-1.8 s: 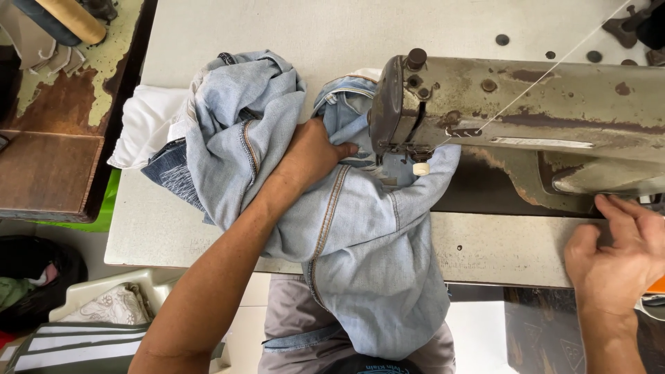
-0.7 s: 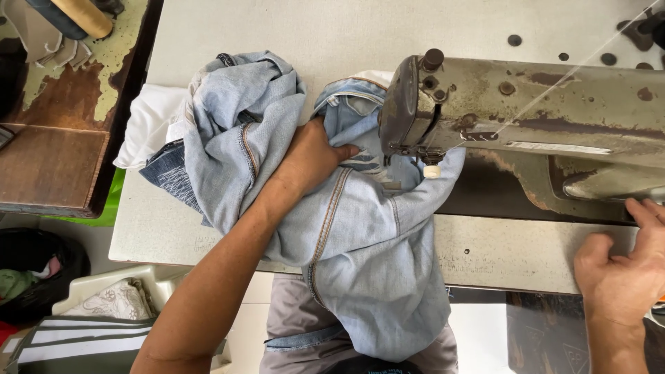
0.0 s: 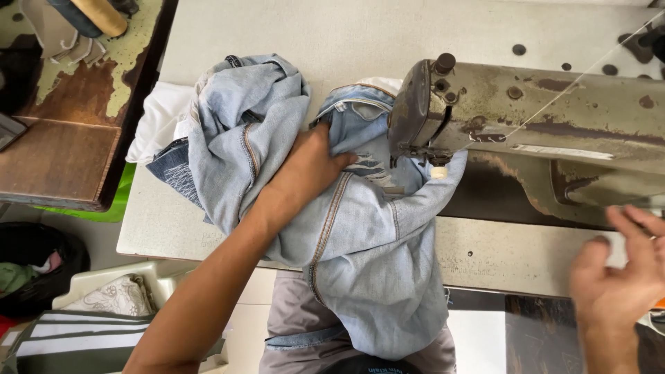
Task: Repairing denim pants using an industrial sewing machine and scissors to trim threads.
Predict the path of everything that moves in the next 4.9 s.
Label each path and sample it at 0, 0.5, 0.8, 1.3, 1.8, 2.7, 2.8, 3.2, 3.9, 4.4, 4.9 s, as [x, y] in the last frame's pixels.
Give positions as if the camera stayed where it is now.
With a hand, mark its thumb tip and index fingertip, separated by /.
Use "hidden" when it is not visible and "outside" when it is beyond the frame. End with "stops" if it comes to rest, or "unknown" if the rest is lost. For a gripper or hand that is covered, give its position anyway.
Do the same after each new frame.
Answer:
light blue denim pants: [317, 197] [312, 205] [313, 199] [311, 179] [312, 184] [312, 184] [312, 184] [312, 184] [312, 184] [301, 193] [341, 196]
left hand: [354, 159]/[327, 144] [388, 274]/[367, 242] [379, 262]/[366, 213] [378, 240]/[362, 197] [440, 179]/[415, 168] [419, 255]/[423, 256] [399, 270]/[395, 268] [375, 266]/[375, 264] [373, 192]/[374, 194] [417, 248]/[426, 232] [435, 247]/[436, 244]
right hand: [611, 239]/[613, 210] [380, 261]/[401, 244] [376, 248]/[404, 221] [635, 202]/[621, 194] outside [448, 221]/[444, 190] [446, 218]/[421, 187] [395, 147]/[393, 191] [441, 211]/[430, 189] [433, 247]/[419, 246] outside

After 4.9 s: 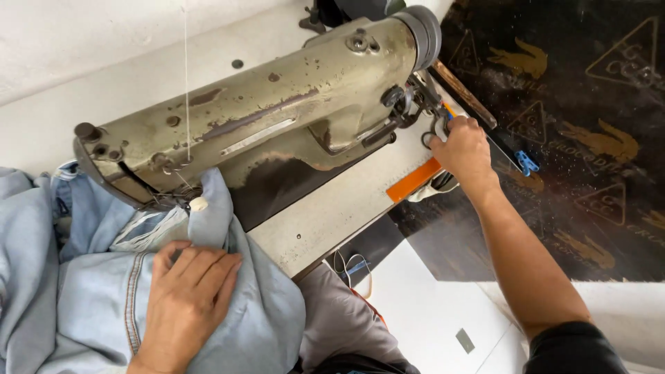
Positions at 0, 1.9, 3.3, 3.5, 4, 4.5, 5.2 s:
light blue denim pants: [114, 286] [111, 286] [126, 276] [118, 278] stops
black-handled scissors: [434, 116] [418, 160] stops
left hand: [237, 261]/[236, 258] [152, 242]/[153, 238] [169, 210]/[177, 207] stops
right hand: [435, 140]/[453, 126] [325, 187]/[317, 186] [327, 165]/[312, 170] [203, 219]/[188, 214] [208, 210]/[204, 212] stops

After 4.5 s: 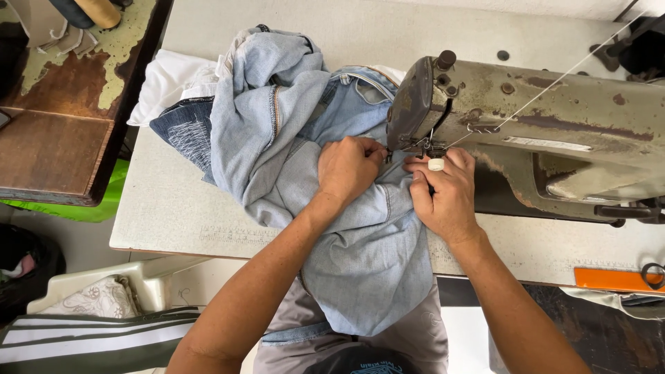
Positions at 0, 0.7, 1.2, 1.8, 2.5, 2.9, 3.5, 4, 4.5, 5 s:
right hand: [416, 173]/[408, 171] [416, 173]/[407, 171] [416, 173]/[407, 171] [412, 166]/[410, 161] [391, 160]/[394, 162] [403, 159]/[400, 154] [403, 156]/[399, 148] [398, 154]/[400, 151] stops

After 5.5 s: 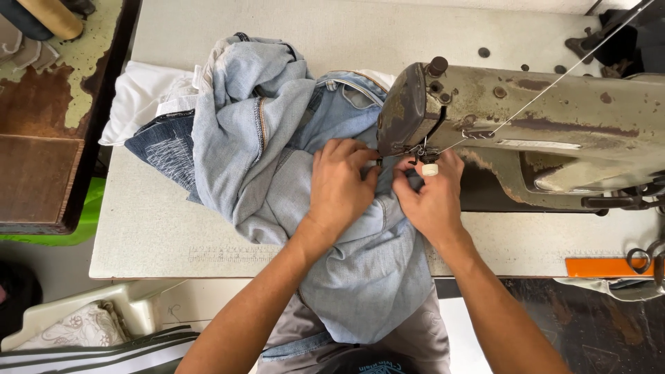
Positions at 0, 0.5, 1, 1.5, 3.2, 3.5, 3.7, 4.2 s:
left hand: [376, 168]/[377, 156] [390, 196]/[386, 200] [323, 92]/[322, 90] [379, 190]/[368, 151] [417, 248]/[397, 200] [418, 274]/[393, 219] [413, 271]/[401, 228] [363, 224]/[350, 184]
right hand: [399, 175]/[404, 172] [402, 192]/[392, 175] [409, 200]/[383, 192] [399, 203]/[388, 192] unknown

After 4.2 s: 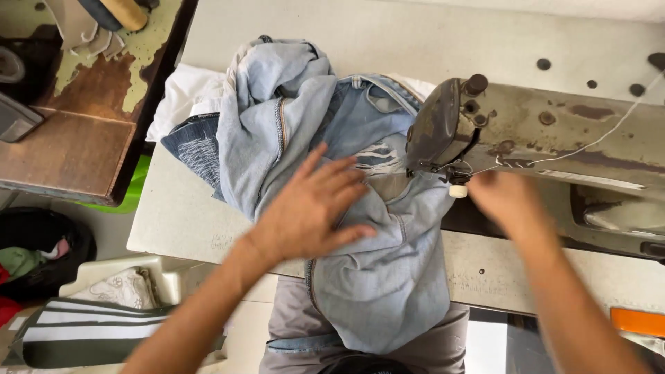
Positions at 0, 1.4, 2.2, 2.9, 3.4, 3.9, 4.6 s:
light blue denim pants: [327, 187] [402, 245] [413, 235] [412, 247] [405, 230] [407, 219] [402, 218]
left hand: [377, 233]/[371, 190] [392, 237]/[400, 197] [385, 251]/[401, 217] [395, 289]/[406, 258] [388, 251]/[401, 219] [387, 228]/[393, 201] [391, 236]/[386, 223]
right hand: [469, 179]/[477, 198] [423, 233]/[415, 216] [435, 276]/[424, 260] [426, 274]/[418, 250] [421, 247]/[414, 221] [423, 231]/[423, 211] [421, 224]/[421, 202]

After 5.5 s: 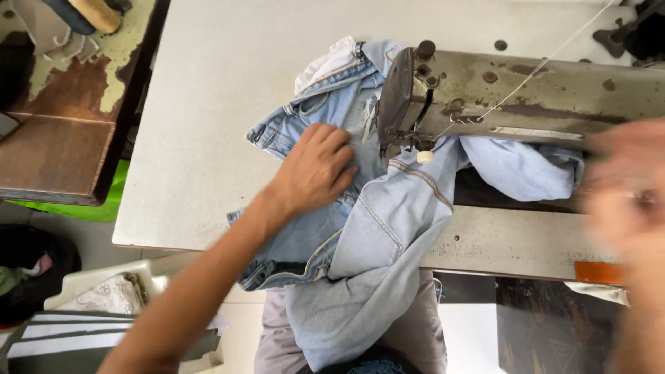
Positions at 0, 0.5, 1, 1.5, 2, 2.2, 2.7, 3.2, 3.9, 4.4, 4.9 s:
light blue denim pants: [369, 192] [365, 191] [360, 203] [355, 179] [355, 194] [353, 163] [353, 152] [352, 159] [355, 140] [350, 148] [358, 156]
left hand: [353, 175]/[341, 164] [302, 301]/[293, 274] [261, 254]/[259, 264] [272, 93]/[268, 46] [227, 267]/[224, 249] [191, 161]/[205, 153] [389, 197]/[372, 177] [406, 93]/[438, 49] [371, 153]/[378, 138] [377, 186]/[378, 172] [409, 232]/[410, 179]

